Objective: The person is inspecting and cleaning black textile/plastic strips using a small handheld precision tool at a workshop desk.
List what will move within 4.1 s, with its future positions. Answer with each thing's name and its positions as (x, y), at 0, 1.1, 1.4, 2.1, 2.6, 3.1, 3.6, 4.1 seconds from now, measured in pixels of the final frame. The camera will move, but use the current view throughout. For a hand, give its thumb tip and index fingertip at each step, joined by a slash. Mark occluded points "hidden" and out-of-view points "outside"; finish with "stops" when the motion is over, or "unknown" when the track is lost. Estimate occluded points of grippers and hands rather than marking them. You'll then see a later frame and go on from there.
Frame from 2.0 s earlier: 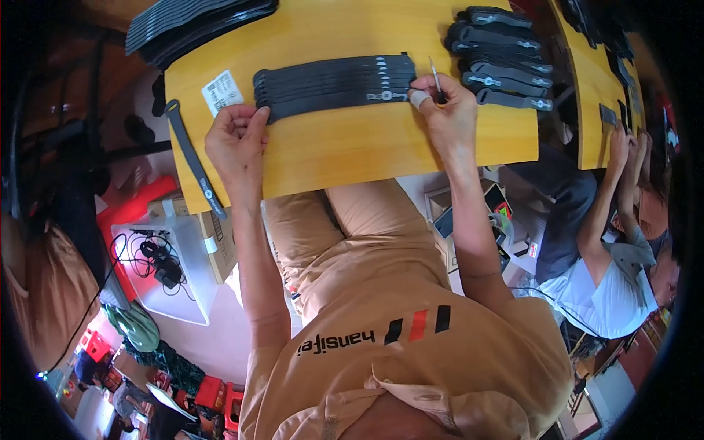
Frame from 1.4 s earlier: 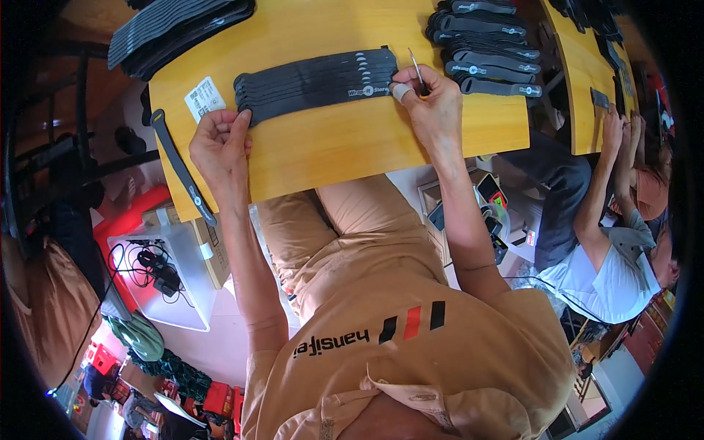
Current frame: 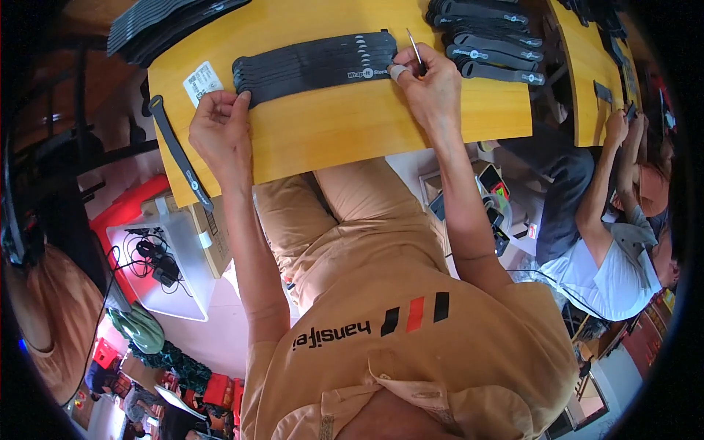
small yellow-handled screwdriver: (421, 65) (428, 56) (416, 31) (365, 8) (367, 4) (361, 69) (354, 151) (346, 231)
black hook-and-loop strap with logo: (176, 152) (176, 152) (176, 152) (176, 152) (176, 152) (186, 144) (185, 175) (243, 163)
left hand: (244, 93)/(237, 100) (323, 75)/(285, 36) (325, 75)/(284, 37) (310, 78)/(267, 43) (187, 149)/(157, 141) (200, 172)/(184, 170) (202, 181)/(193, 184) (281, 197)/(283, 187)
right hand: (398, 67)/(401, 65) (410, 54)/(404, 52) (401, 36)/(402, 32) (369, 21)/(371, 15) (370, 18)/(371, 9) (367, 156)/(355, 143) (336, 189)/(326, 182) (317, 210)/(312, 198)

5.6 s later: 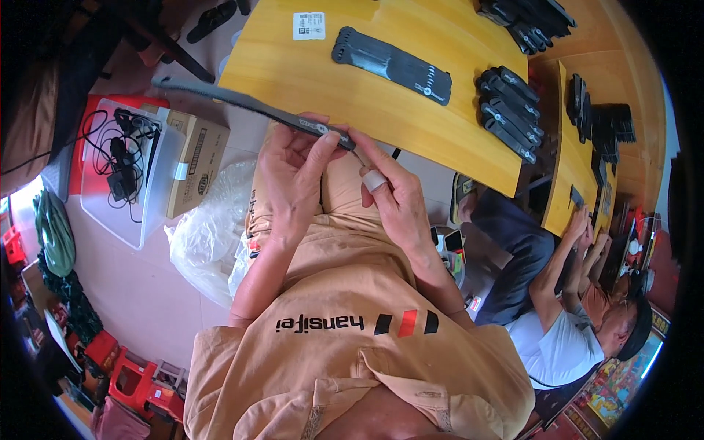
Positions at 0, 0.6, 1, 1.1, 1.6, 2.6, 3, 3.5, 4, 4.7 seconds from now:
small yellow-handled screwdriver: (367, 167) hidden hidden hidden hidden (379, 187) (381, 190) (382, 189) (378, 189) (374, 188)
black hook-and-loop strap with logo: (259, 107) (260, 145) (267, 168) (271, 184) (282, 178) (291, 158) (291, 155) (290, 157) (284, 188) (278, 166)
left hand: (331, 133)/(325, 117) (335, 135)/(336, 120) (339, 137)/(347, 144) (336, 141)/(346, 147) (337, 139)/(350, 144) (346, 151)/(360, 161) (354, 154)/(364, 163) (357, 156)/(366, 165) (354, 159)/(361, 169) (352, 160)/(357, 172)
right hand: (369, 171)/(356, 135) (375, 180)/(365, 133) (377, 185)/(364, 136) (375, 185)/(359, 138) (375, 163)/(373, 132) (392, 196)/(372, 153) (395, 199)/(375, 157) (400, 201)/(376, 159) (388, 196)/(367, 162) (390, 198)/(365, 165)

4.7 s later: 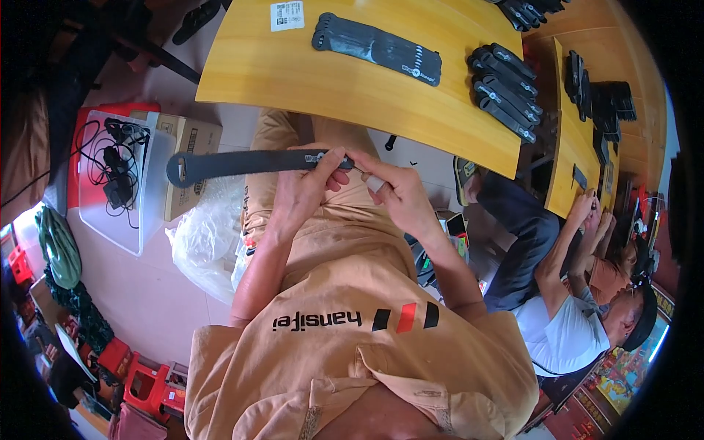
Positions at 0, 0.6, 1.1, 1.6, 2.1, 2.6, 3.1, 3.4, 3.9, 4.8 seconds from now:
small yellow-handled screwdriver: (365, 176) (362, 177) hidden hidden hidden (359, 174) (370, 188) (358, 175) (361, 199) (369, 187)
black hook-and-loop strap with logo: (262, 162) (259, 153) (297, 224) (259, 187) (257, 139) (286, 111) (291, 96) (297, 106) (339, 126) (346, 126)
left hand: (338, 149)/(346, 161) (337, 153)/(342, 171) (336, 147)/(334, 154) (328, 139)/(337, 157) (318, 148)/(322, 165) (341, 157)/(335, 163) (341, 167)/(333, 171) (331, 158)/(327, 168) (338, 198)/(329, 206) (350, 180)/(343, 196)
right hand: (383, 185)/(353, 154) (381, 189)/(348, 159) (361, 178)/(343, 139) (366, 176)/(343, 136) (369, 184)/(337, 156) (368, 179)/(346, 151) (367, 184)/(344, 159) (361, 181)/(339, 156) (349, 212)/(359, 205) (358, 197)/(371, 199)

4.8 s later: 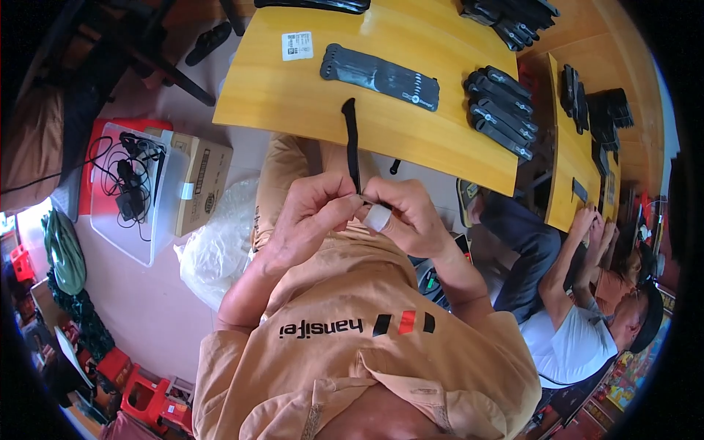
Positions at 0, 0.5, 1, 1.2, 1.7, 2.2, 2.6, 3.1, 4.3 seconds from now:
small yellow-handled screwdriver: (373, 203) (374, 219) (374, 234) (400, 217) (456, 238) (425, 248) (421, 239) (439, 209) (450, 164)
black hook-and-loop strap with logo: (352, 148) (350, 169) (347, 202) (323, 179) (97, 201) (188, 29) (257, 77) stops
black hook-and-loop strap with logo: hidden hidden (361, 200) (364, 177) (418, 221) (379, 226) (376, 222) (351, 202) (370, 124)
left hand: (356, 197)/(350, 211) (357, 197)/(343, 213) (342, 183)/(330, 217) (282, 167)/(270, 196) (90, 208)/(94, 212) (166, 81)/(182, 76) (234, 116)/(241, 117) (339, 185)/(352, 211) (312, 96)/(319, 96)
right hand: (362, 212)/(375, 215) (369, 196)/(372, 214) (371, 181)/(378, 213) (410, 164)/(418, 193) (469, 202)/(456, 207) (434, 210)/(418, 214) (429, 205)/(414, 210) (388, 228)/(389, 219) (435, 151)/(430, 148)

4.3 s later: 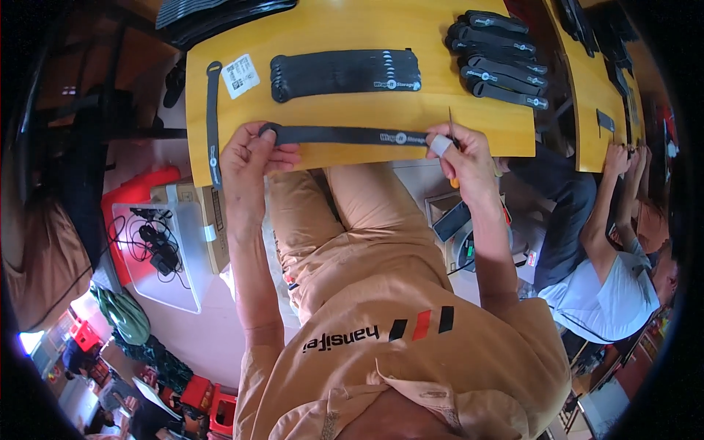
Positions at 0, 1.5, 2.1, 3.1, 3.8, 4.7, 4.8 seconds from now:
small yellow-handled screwdriver: (452, 148) (444, 97) (446, 96) (443, 93) (440, 85) (438, 80) (445, 85)
black hook-and-loop strap with logo: (345, 135) (346, 94) stops
left hand: (271, 131)/(280, 126) (269, 100)/(266, 99) (272, 99)/(268, 99) (271, 98)/(268, 99) (276, 90)/(273, 93) (221, 140)/(208, 140) (226, 143)/(220, 141)
right hand: (430, 139)/(424, 136) (421, 93)/(421, 91) (422, 93)/(422, 90) (422, 93)/(422, 90) (420, 86)/(424, 84) (430, 77)/(430, 74) (431, 82)/(430, 78)

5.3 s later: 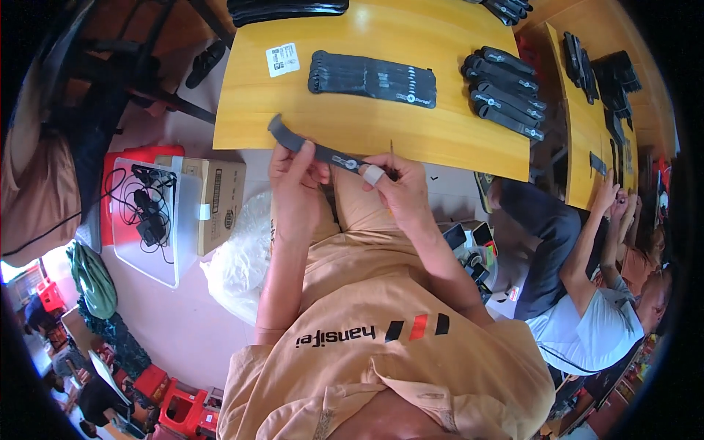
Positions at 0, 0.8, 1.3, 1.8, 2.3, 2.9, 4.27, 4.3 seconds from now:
small yellow-handled screwdriver: (393, 172) (457, 161) (458, 161) (462, 151) (457, 121) (451, 116) stops
black hook-and-loop strap with logo: (317, 153) (370, 124) (375, 127) (372, 120) (371, 101) stops
left hand: (311, 142)/(307, 131) (299, 102)/(304, 100) (307, 111)/(313, 107) (301, 103)/(303, 98) (306, 87)/(304, 85) stops
right hand: (362, 169)/(361, 162) (450, 137)/(435, 133) (460, 132)/(438, 134) (446, 136)/(441, 132) (435, 114)/(435, 112) stops

